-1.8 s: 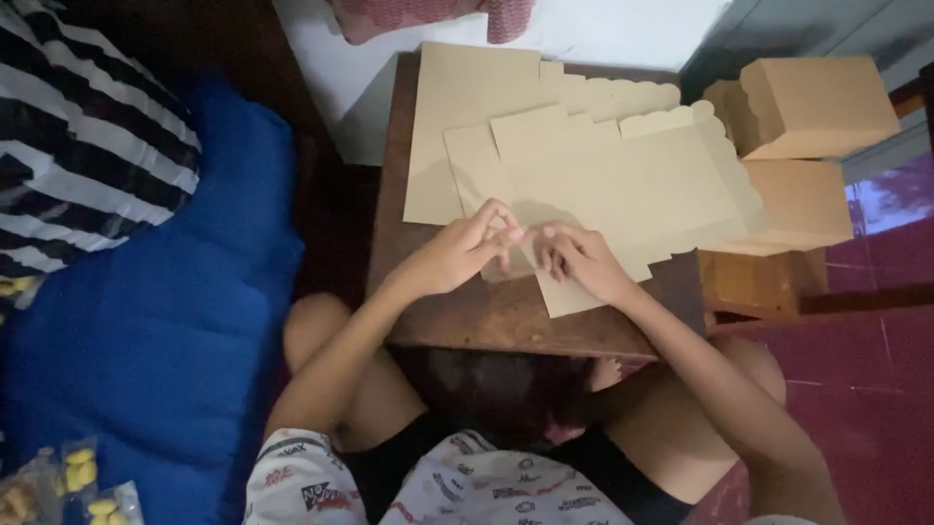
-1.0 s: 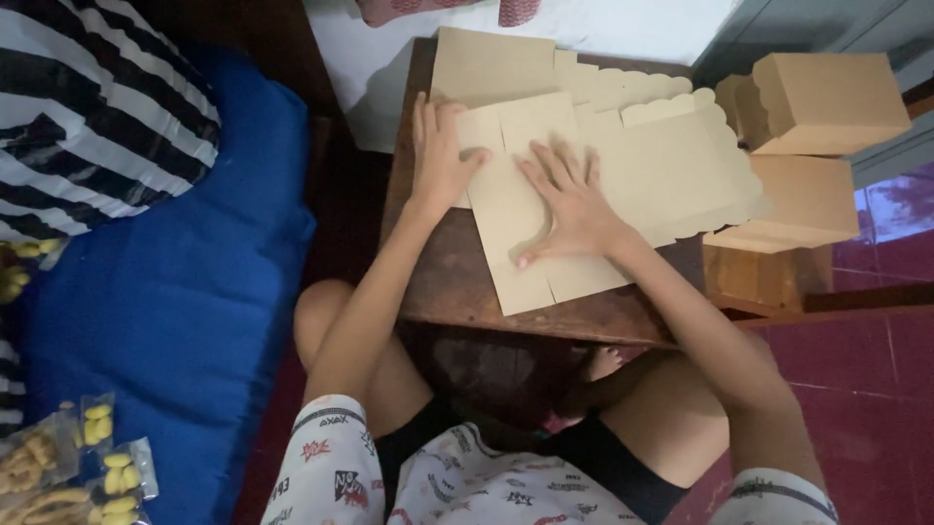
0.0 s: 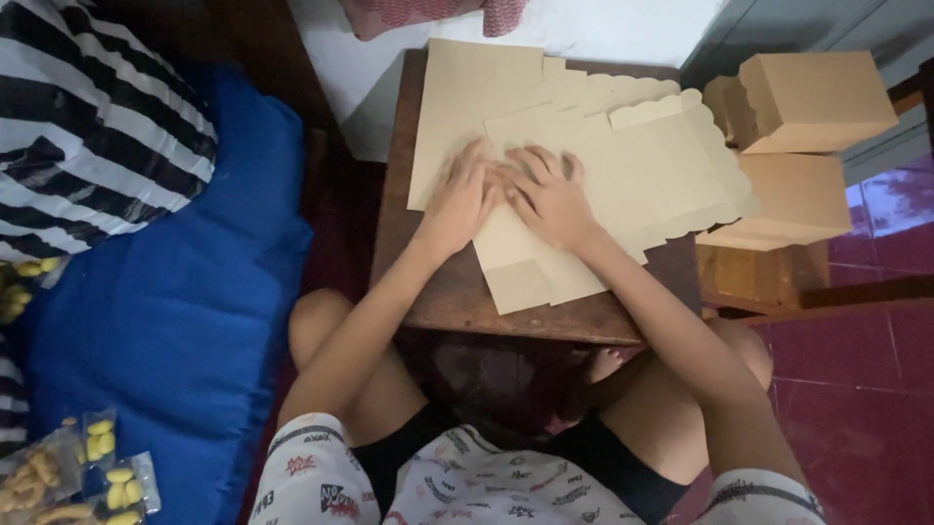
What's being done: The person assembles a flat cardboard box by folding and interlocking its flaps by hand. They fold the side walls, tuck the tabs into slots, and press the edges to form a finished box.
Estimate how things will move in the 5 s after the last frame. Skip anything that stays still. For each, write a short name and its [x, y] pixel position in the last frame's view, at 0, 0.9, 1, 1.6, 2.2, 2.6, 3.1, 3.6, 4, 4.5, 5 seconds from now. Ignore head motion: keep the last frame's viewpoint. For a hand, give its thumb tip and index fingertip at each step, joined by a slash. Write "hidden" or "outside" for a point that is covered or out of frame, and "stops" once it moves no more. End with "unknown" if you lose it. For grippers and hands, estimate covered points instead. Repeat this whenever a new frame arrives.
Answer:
left hand: [495, 188]/[490, 161] [464, 196]/[474, 165] [456, 203]/[463, 171] [476, 189]/[471, 165] [487, 191]/[490, 166] [457, 202]/[469, 173] [440, 221]/[452, 195] [501, 198]/[503, 162] [474, 203]/[479, 170] [461, 225]/[464, 190] [501, 193]/[496, 167]
right hand: [508, 193]/[496, 170] [509, 184]/[497, 170] [508, 184]/[494, 167] [499, 193]/[496, 162] [499, 192]/[507, 147] [496, 188]/[505, 145] [498, 192]/[501, 155] stops

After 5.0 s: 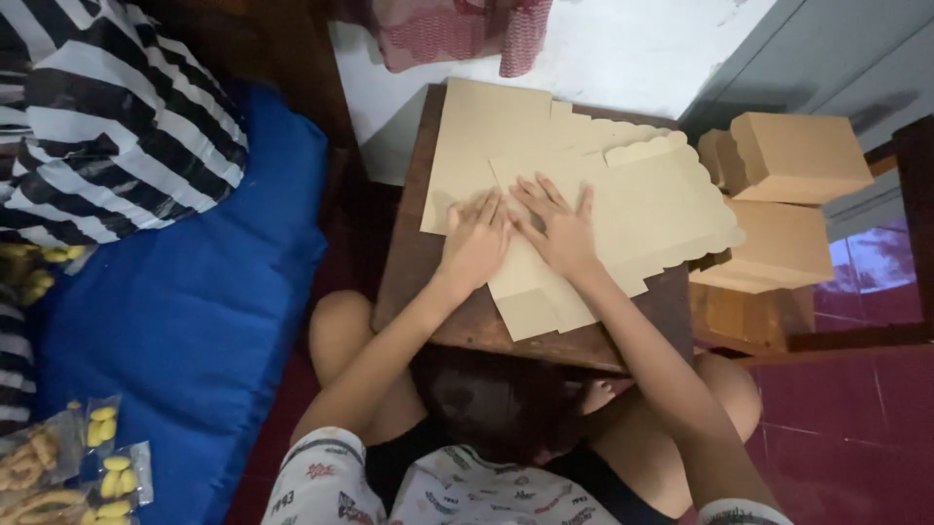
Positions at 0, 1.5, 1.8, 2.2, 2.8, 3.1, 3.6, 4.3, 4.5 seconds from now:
flat brown cardboard box blank: [593, 229] [592, 224] [591, 222] [583, 225] [579, 233] [563, 246] [539, 249] [543, 250] [553, 248]
left hand: [509, 224]/[505, 199] [467, 220]/[477, 211] [455, 221]/[461, 213] [518, 204]/[507, 175] [494, 201]/[502, 187] [470, 195]/[494, 189] [417, 229]/[421, 229] [652, 143]/[654, 111] [709, 129]/[687, 138]
right hand: [513, 216]/[510, 190] [508, 216]/[509, 192] [506, 212]/[505, 188] [511, 221]/[510, 199] [573, 191]/[564, 184] [620, 175]/[614, 170] [638, 195]/[650, 177] [689, 151]/[701, 134] [702, 150]/[698, 145]

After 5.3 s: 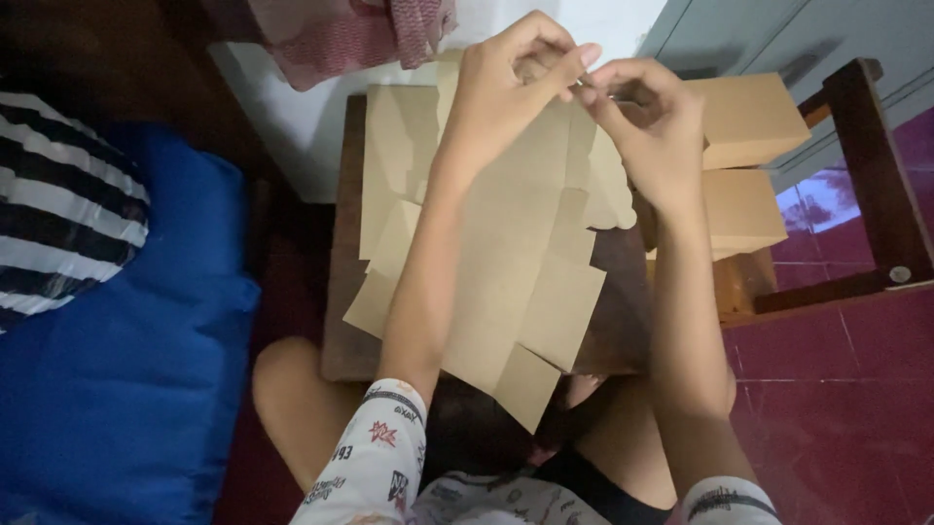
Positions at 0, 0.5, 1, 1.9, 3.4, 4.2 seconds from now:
flat brown cardboard box blank: [499, 233] [494, 234] [496, 238] [537, 198] [517, 190] [514, 185]
left hand: [597, 52]/[573, 67] [544, 60]/[555, 47] [538, 71]/[554, 52] [576, 48]/[546, 11] [568, 40]/[533, 12] [554, 30]/outside
right hand: [584, 89]/[592, 84] [571, 87]/[565, 78] [573, 69]/[565, 84] [604, 28]/[599, 40] [589, 27]/[580, 29] [582, 36]/[578, 42]

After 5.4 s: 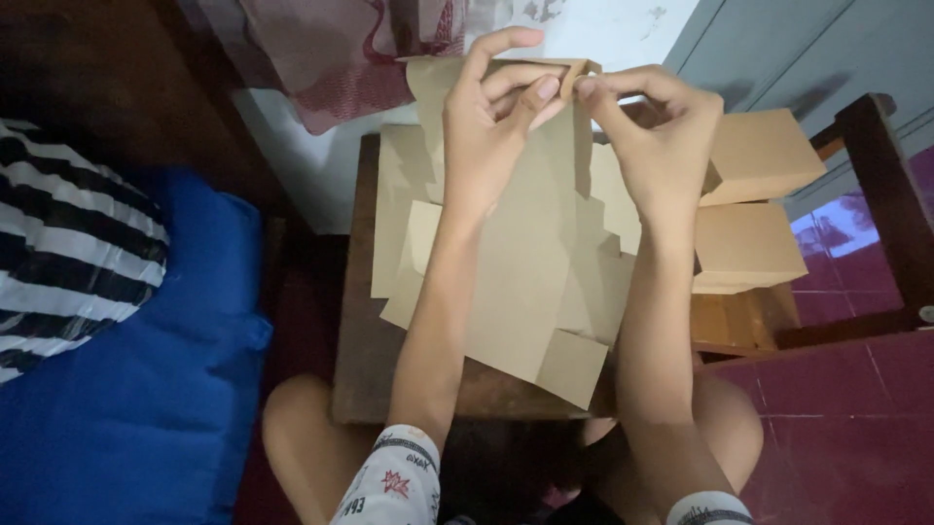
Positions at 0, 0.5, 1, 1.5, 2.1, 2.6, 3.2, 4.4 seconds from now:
flat brown cardboard box blank: [518, 226] [514, 225] [501, 204] [509, 220] [502, 220] [506, 220] [503, 213] [506, 207]
left hand: [555, 77]/[550, 56] [558, 82]/[527, 70] [563, 76]/[529, 59] [564, 78]/[542, 60] [557, 80]/[531, 49] [558, 81]/[530, 47] [568, 83]/[553, 38] [566, 88]/[543, 40]
right hand: [588, 78]/[585, 87] [580, 79]/[580, 92] [586, 73]/[587, 85] [591, 71]/[588, 86] [587, 79]/[580, 105] [583, 90]/[584, 60] [585, 89]/[583, 70] [581, 93]/[595, 63]

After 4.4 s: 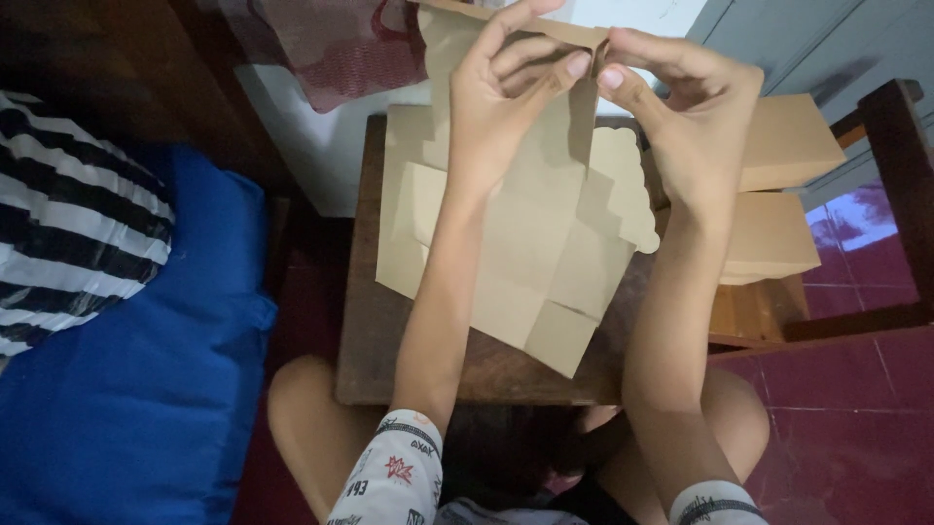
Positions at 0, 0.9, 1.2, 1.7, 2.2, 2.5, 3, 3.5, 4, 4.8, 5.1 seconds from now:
flat brown cardboard box blank: [517, 187] [521, 183] [516, 169] [530, 192] [541, 179] [540, 182] [542, 179] [539, 176] [528, 170] [546, 138] [548, 164]
left hand: [584, 60]/[560, 9] [589, 34]/outside [582, 35]/outside [604, 54]/outside [576, 52]/outside [572, 50]/outside [572, 43]/[592, 18] [573, 59]/[584, 35] [472, 40]/outside [524, 45]/[526, 12] [595, 78]/[609, 44]
right hand: [598, 66]/[615, 34] [604, 51]/[621, 30] [592, 51]/[614, 16] [605, 48]/[613, 17] [581, 74]/[590, 27] [576, 73]/[603, 23] [583, 65]/[577, 37] [579, 65]/[575, 43] [625, 59]/[618, 45] [691, 15]/outside [640, 40]/[663, 24]

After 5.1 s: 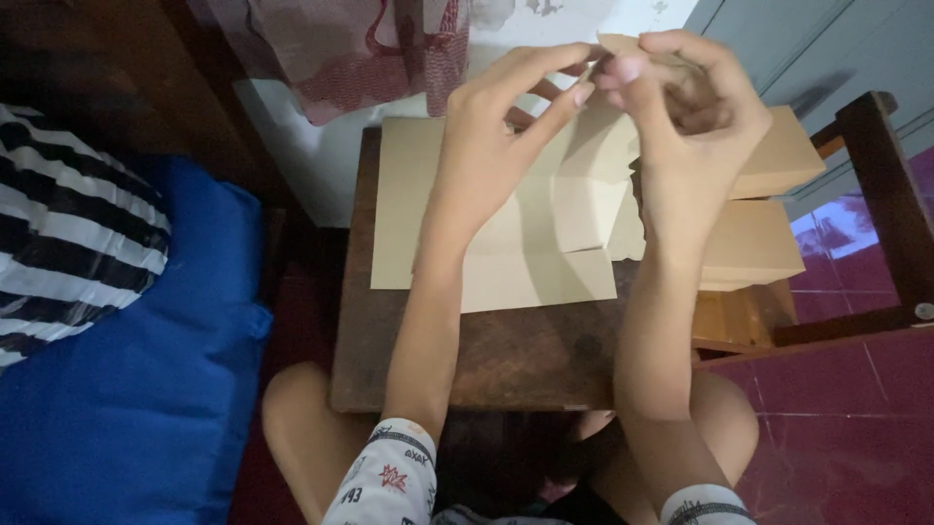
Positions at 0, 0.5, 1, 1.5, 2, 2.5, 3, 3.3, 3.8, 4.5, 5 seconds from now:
flat brown cardboard box blank: [537, 175] [539, 180] [542, 183] [545, 194] [547, 189] [543, 204] [549, 202] [545, 200] [547, 195] [557, 215] [542, 214]
left hand: [581, 93]/[592, 61] [562, 92]/[593, 62] [548, 87]/[569, 70] [559, 78]/[563, 72] [536, 60]/[545, 58] [553, 77]/[569, 75] [570, 93]/[576, 84] [571, 93]/[576, 77] [569, 86]/[572, 87] [559, 126]/[558, 117] [564, 130]/[567, 122]
right hand: [621, 58]/[642, 43] [623, 91]/[632, 55] [609, 101]/[614, 70] [590, 100]/[604, 68] [583, 82]/[589, 60] [598, 84]/[602, 61] [586, 89]/[610, 98] [585, 89]/[610, 93] [584, 86]/[608, 102] [578, 144]/[590, 111] [594, 140]/[597, 109]

